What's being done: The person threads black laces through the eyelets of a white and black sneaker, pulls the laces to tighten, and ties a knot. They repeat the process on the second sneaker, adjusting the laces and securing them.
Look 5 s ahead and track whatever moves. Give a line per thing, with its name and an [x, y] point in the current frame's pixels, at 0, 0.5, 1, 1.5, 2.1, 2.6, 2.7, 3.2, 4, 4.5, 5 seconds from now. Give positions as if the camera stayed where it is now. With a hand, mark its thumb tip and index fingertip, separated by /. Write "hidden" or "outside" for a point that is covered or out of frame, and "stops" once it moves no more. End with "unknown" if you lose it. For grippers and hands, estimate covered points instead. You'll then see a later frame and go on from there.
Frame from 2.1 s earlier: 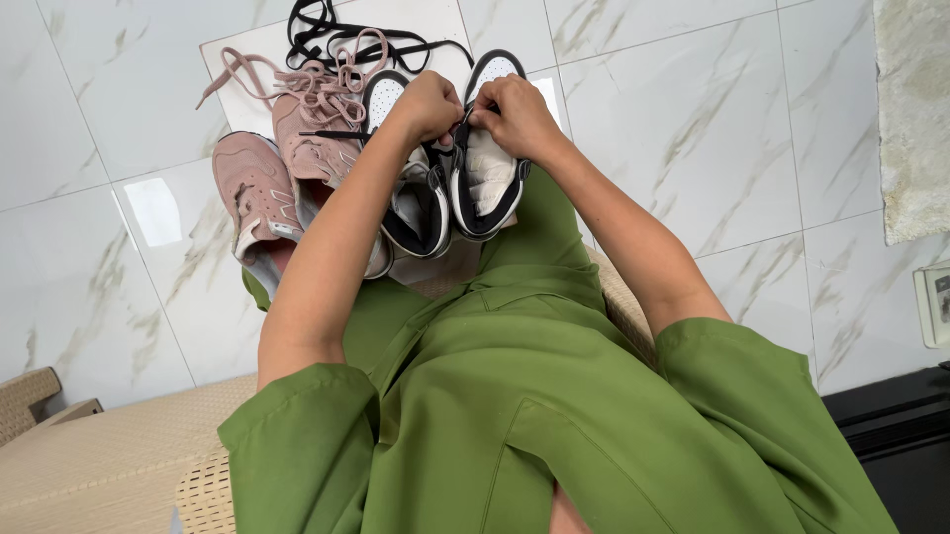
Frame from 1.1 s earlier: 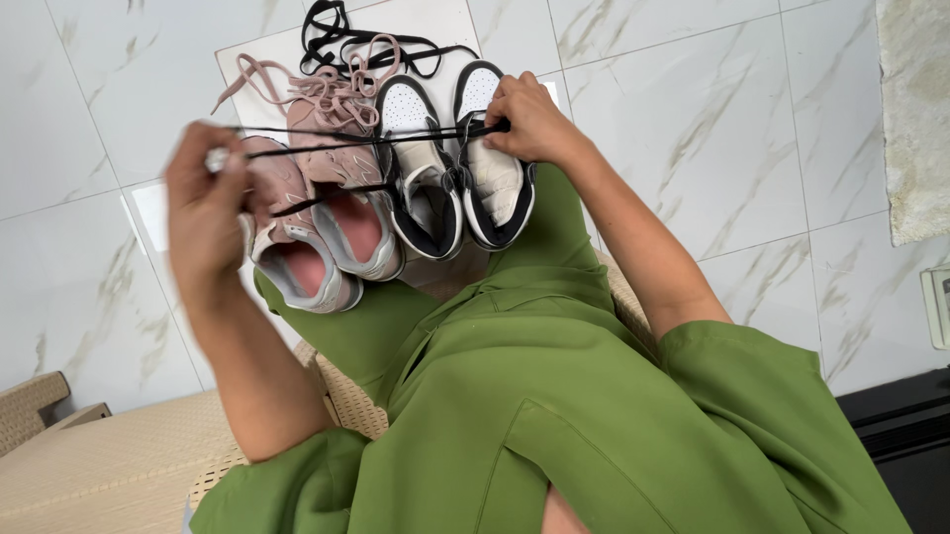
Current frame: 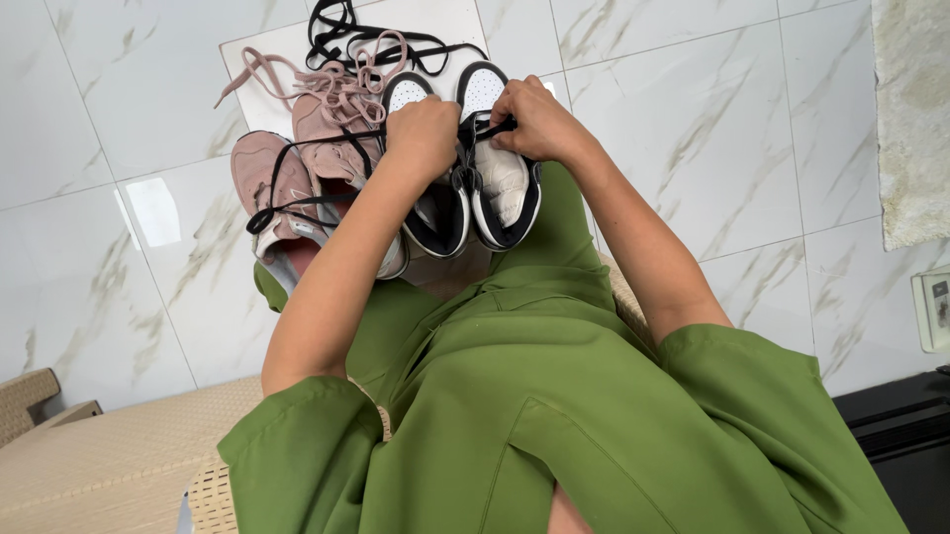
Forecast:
white and black sneaker: [494, 157] [492, 159] [493, 161] [492, 162] [497, 157] [495, 159] [497, 160] [496, 159] [427, 268] stops
black shoelace: [356, 141] [444, 133] [357, 183] [397, 166] [362, 136] [443, 134] [442, 135] [423, 124] [239, 185] [291, 177] [288, 202]
left hand: [447, 145]/[448, 129] [412, 133]/[429, 121] [157, 274]/[175, 274] [350, 216]/[333, 197] [449, 143]/[440, 141] [433, 142]/[419, 143] [427, 130]/[415, 107] [361, 101]/[361, 97] outside [240, 191]/[244, 186] [66, 203]/[97, 244]
right hand: [496, 150]/[500, 132] [499, 147]/[501, 130] [510, 138]/[509, 130] [509, 139]/[510, 128] [509, 137]/[511, 123] [504, 144]/[503, 118] [507, 141]/[515, 108] [511, 140]/[524, 130] [401, 94]/[416, 91] [347, 184]/[333, 193] [425, 87]/[419, 48]

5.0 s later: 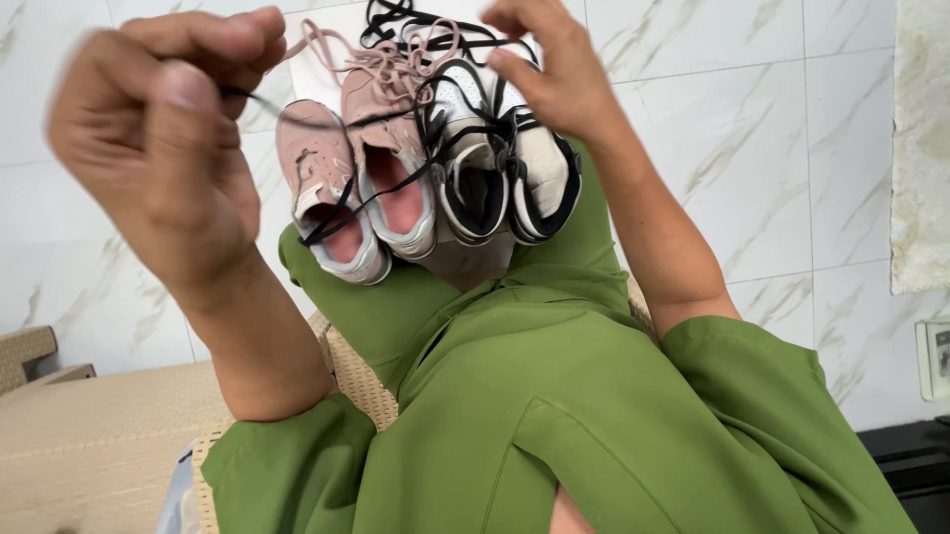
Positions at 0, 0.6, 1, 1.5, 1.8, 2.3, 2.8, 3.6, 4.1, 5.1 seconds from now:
black shoelace: [389, 119] [419, 118] [422, 122] [428, 124] [426, 125] [425, 124] [428, 120] [550, 120] [581, 112] [548, 117]
left hand: [203, 75]/[212, 126] [543, 111]/[540, 100] [534, 123]/[535, 125] [544, 114]/[542, 113] [534, 123]/[535, 117] [538, 126]/[538, 119] [537, 123]/[545, 102] [537, 97]/[544, 102] [528, 107]/[538, 103] [515, 100]/[531, 88]
right hand: [495, 58]/[495, 20] [548, 136]/[564, 133] [564, 128]/[567, 132] [564, 122]/[564, 126] [564, 122]/[564, 125] [562, 117]/[564, 124] [608, 85]/[603, 93] [553, 128]/[559, 123] [628, 92]/[631, 107] [560, 129]/[569, 138]

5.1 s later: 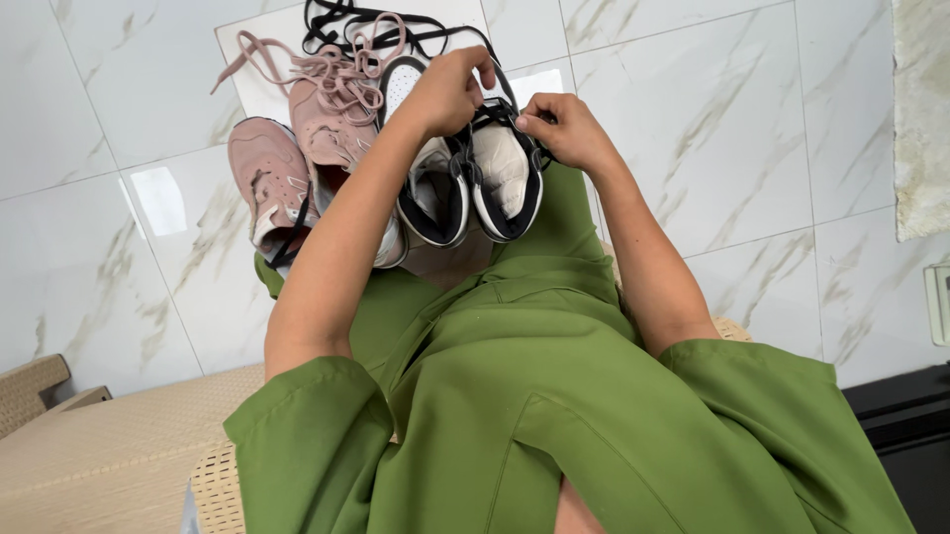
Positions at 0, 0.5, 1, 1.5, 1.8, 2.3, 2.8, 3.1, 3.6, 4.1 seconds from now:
black shoelace: [505, 113] [509, 112] [545, 111] [518, 105] [511, 102] [507, 98] [505, 100] [513, 103] [515, 106] [532, 107]
left hand: [467, 100]/[483, 86] [469, 131]/[481, 100] [491, 119]/[476, 79] [472, 108]/[469, 111] [485, 105]/[473, 102] [481, 100]/[485, 87] [483, 97]/[477, 81] [487, 110]/[465, 104] [463, 115]/[454, 119] [471, 110]/[460, 90]
right hand: [519, 124]/[531, 131] [532, 102]/[536, 119] [584, 75]/[592, 89] [535, 120]/[548, 128] [527, 104]/[539, 102] [517, 99]/[511, 85] [517, 98]/[515, 87] [532, 105]/[546, 125] [546, 105]/[568, 121] [572, 114]/[579, 119]

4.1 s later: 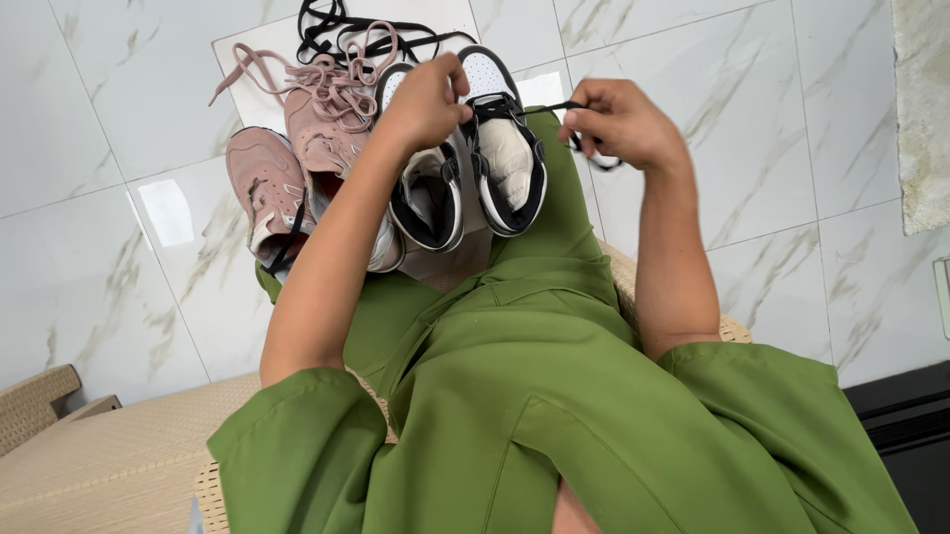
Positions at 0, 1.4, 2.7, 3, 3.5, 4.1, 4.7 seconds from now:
white and black sneaker: [499, 142] [489, 164] [500, 140] stops
black shoelace: [527, 110] [496, 127] [489, 103] [480, 107] [476, 110] [474, 114] [375, 151]
left hand: [467, 115]/[456, 95] [347, 29]/[367, 29] [460, 121]/[464, 121] [467, 122]/[464, 123] [467, 125]/[466, 124] [450, 109]/[457, 112] [155, 207]/[159, 207]
right hand: [566, 115]/[574, 121] [745, 267]/[727, 289] [502, 135]/[499, 123] [493, 128]/[491, 114] [489, 129]/[487, 115] [494, 141]/[496, 117] [505, 144]/[502, 117]

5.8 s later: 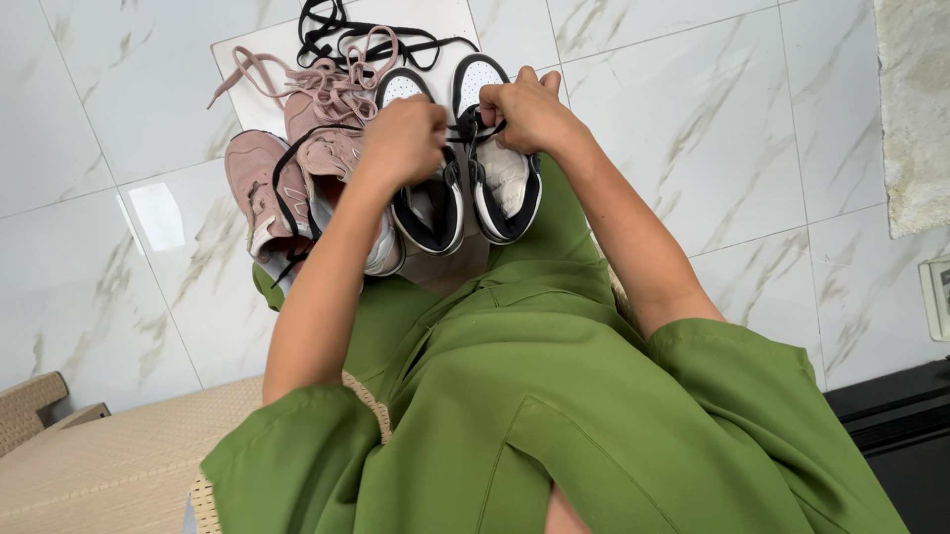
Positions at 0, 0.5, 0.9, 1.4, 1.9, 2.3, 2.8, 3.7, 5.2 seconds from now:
black shoelace: [457, 136] [383, 179] [392, 163] [393, 163] [396, 159] [400, 143] [335, 172] [358, 110] [405, 140]
left hand: [431, 136]/[436, 135] [257, 250]/[252, 254] [313, 181]/[278, 171] [323, 144]/[302, 130] [322, 124]/[329, 100] [298, 113]/[287, 119] [9, 247]/outside [206, 157]/[208, 189] [504, 121]/[504, 122]
right hand: [510, 144]/[496, 125] [519, 134]/[498, 121] [511, 137]/[501, 118] [512, 135]/[503, 118] [512, 134]/[504, 119] [513, 135]/[505, 120] [498, 134]/[499, 115] [501, 48]/[490, 59] [529, 128]/[532, 133]

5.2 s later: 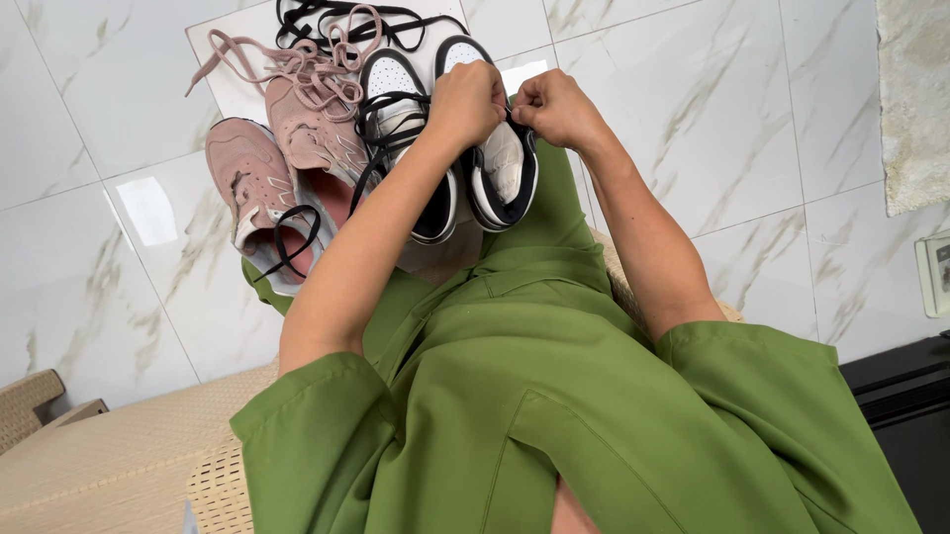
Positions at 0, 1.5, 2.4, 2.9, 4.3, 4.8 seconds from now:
black shoelace: [392, 131] [391, 132] [389, 133] [385, 130] [532, 99] [642, 86]
left hand: [493, 109]/[493, 109] [494, 125]/[487, 119] [498, 129]/[485, 112] [496, 127]/[484, 111] [472, 125]/[487, 111] [465, 125]/[481, 113]
right hand: [519, 115]/[522, 121] [517, 112]/[520, 117] [524, 100]/[523, 109] [506, 107]/[510, 106] [572, 66]/[584, 85] outside/[885, 64]

